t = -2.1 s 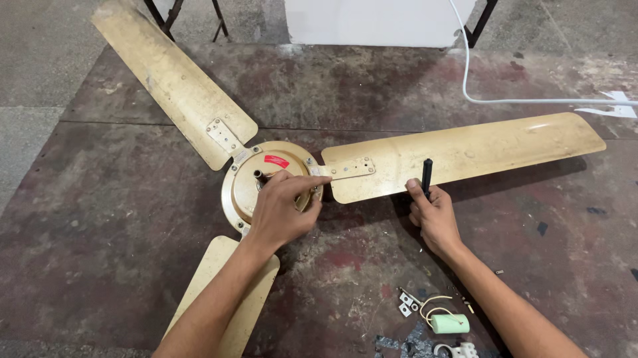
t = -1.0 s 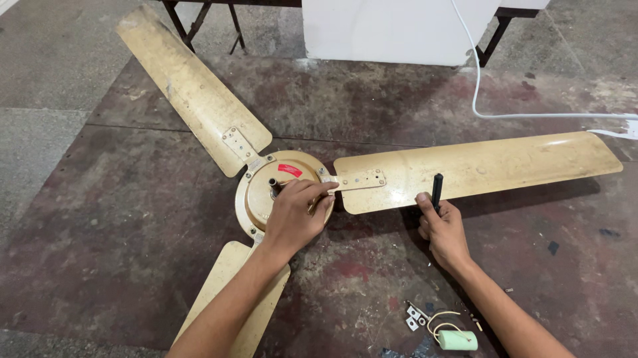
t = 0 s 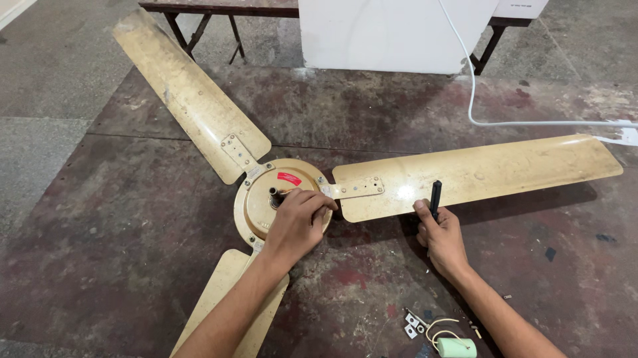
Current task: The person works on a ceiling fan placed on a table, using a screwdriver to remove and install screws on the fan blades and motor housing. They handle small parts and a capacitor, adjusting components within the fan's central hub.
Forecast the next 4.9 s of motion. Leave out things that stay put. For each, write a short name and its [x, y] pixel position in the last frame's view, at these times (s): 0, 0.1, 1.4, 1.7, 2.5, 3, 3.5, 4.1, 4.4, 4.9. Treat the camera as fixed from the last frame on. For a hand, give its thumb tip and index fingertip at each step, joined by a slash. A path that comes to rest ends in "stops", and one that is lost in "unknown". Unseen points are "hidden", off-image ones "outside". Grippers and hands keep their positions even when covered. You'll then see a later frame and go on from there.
left hand: [323, 210]/[331, 207] [322, 210]/[327, 210] [327, 217]/[335, 204] [333, 210]/[334, 191] [331, 213]/[334, 190] [327, 211]/[334, 200] [329, 212]/[331, 195] [327, 211]/[330, 200] [330, 211]/[319, 207] [326, 211]/[320, 208]
right hand: [420, 203]/[426, 222] [419, 203]/[424, 221] [417, 206]/[410, 224] stops

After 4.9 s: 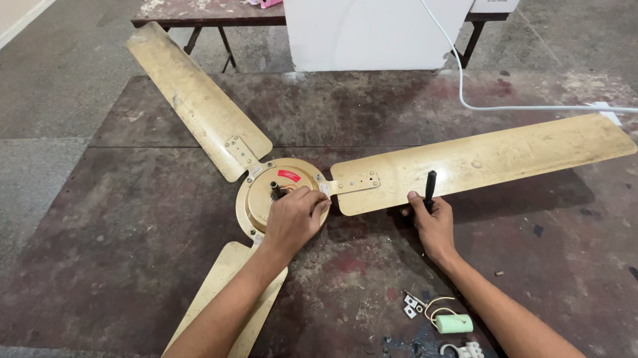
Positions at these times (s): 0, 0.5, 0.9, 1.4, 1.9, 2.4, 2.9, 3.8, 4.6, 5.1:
left hand: [328, 203]/[322, 200] [320, 184]/[312, 179] [323, 176]/[311, 175] [320, 186]/[325, 174] [319, 180]/[322, 168] [322, 179]/[317, 173] [319, 180]/[319, 175] [320, 178]/[312, 176] [319, 178]/[312, 176] [322, 179]/[308, 173]

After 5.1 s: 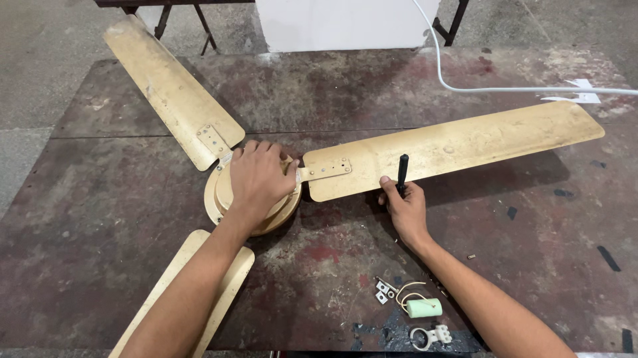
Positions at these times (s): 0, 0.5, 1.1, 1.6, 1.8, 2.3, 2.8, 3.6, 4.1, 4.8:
black-handled screwdriver: [401, 182] [401, 182] [395, 182] [379, 192] [346, 160] [298, 134] [298, 133] [284, 150] [274, 150] [270, 147]
left hand: [295, 163]/[281, 158] [293, 163]/[286, 160] [293, 163]/[282, 161] [288, 170]/[278, 159] [293, 184]/[283, 165] [291, 193]/[281, 171] [293, 196]/[282, 170] [298, 185]/[281, 163] [287, 169]/[283, 162] [289, 167]/[278, 163]
right hand: [384, 178]/[383, 201] [383, 178]/[383, 203] [382, 180]/[385, 205] [361, 192]/[353, 208] [338, 149]/[323, 147] [304, 112]/[290, 114] [304, 114]/[290, 114] [272, 154]/[293, 142] [267, 155]/[257, 135] [267, 147]/[266, 132]

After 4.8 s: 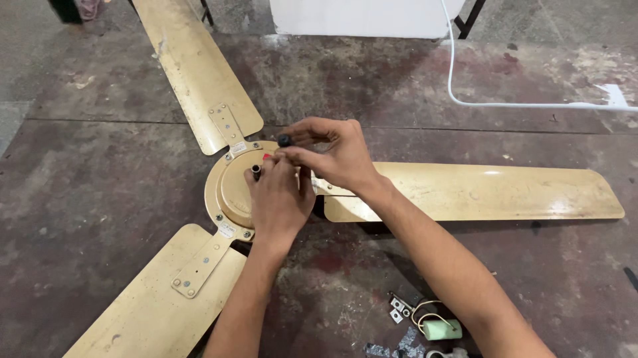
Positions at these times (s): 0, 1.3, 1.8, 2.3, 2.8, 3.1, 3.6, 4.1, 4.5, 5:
black-handled screwdriver: [290, 150] [301, 146] [307, 146] [307, 146] [295, 148] [298, 148] [300, 153] [303, 147] [308, 152] [304, 153]
left hand: [305, 170]/[293, 164] [308, 162]/[301, 160] [309, 165]/[303, 164] [306, 167]/[305, 164] [307, 170]/[303, 174] [302, 175]/[300, 178] [304, 168]/[302, 172] [300, 174]/[301, 163] [301, 174]/[302, 168] [306, 173]/[301, 172]
right hand: [287, 150]/[286, 132] [302, 139]/[288, 126] [310, 140]/[302, 124] [293, 144]/[316, 133] [270, 106]/[309, 138] [288, 96]/[295, 140] [268, 123]/[311, 144] [295, 97]/[308, 137] [294, 111]/[310, 150] [284, 116]/[315, 142]

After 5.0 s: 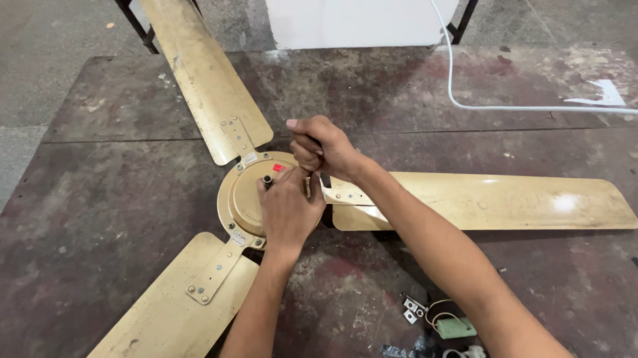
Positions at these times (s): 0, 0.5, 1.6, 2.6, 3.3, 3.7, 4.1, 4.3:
black-handled screwdriver: [315, 156] [314, 156] [312, 163] [319, 159] [314, 158] [322, 152] [328, 162] [362, 157]
left hand: [316, 175]/[311, 175] [312, 176]/[312, 170] [315, 187]/[310, 184] [314, 179]/[316, 180] [315, 177]/[318, 173] [319, 181]/[315, 186] [314, 190]/[316, 178] [302, 189]/[311, 170]
right hand: [295, 121]/[325, 145] [296, 116]/[311, 155] [308, 127]/[314, 161] [292, 114]/[318, 156] [293, 121]/[317, 157] [303, 123]/[335, 144] [339, 121]/[333, 153] [359, 114]/[365, 152]

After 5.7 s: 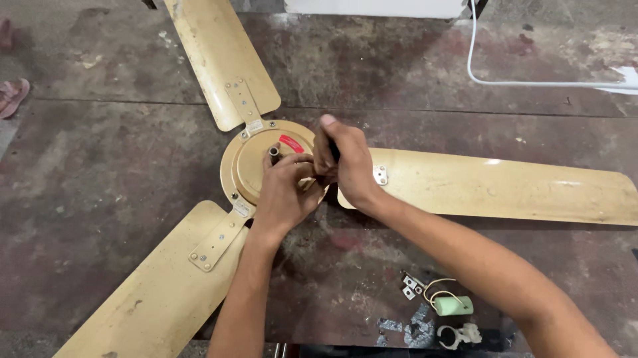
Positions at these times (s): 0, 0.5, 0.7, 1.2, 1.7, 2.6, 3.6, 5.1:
black-handled screwdriver: [332, 159] [325, 164] [324, 162] [327, 162] [324, 162] [319, 162] [327, 167] [386, 163]
left hand: [320, 186]/[319, 179] [333, 182]/[328, 175] [326, 181]/[328, 174] [328, 181]/[325, 176] [324, 183]/[327, 176] [323, 182]/[327, 172] [323, 186]/[324, 180] [306, 169]/[308, 154]
right hand: [332, 117]/[329, 159] [329, 166]/[326, 146] [327, 168]/[321, 143] [330, 171]/[334, 147] [328, 169]/[315, 147] [323, 173]/[323, 146] [324, 177]/[328, 154] [382, 172]/[383, 154]

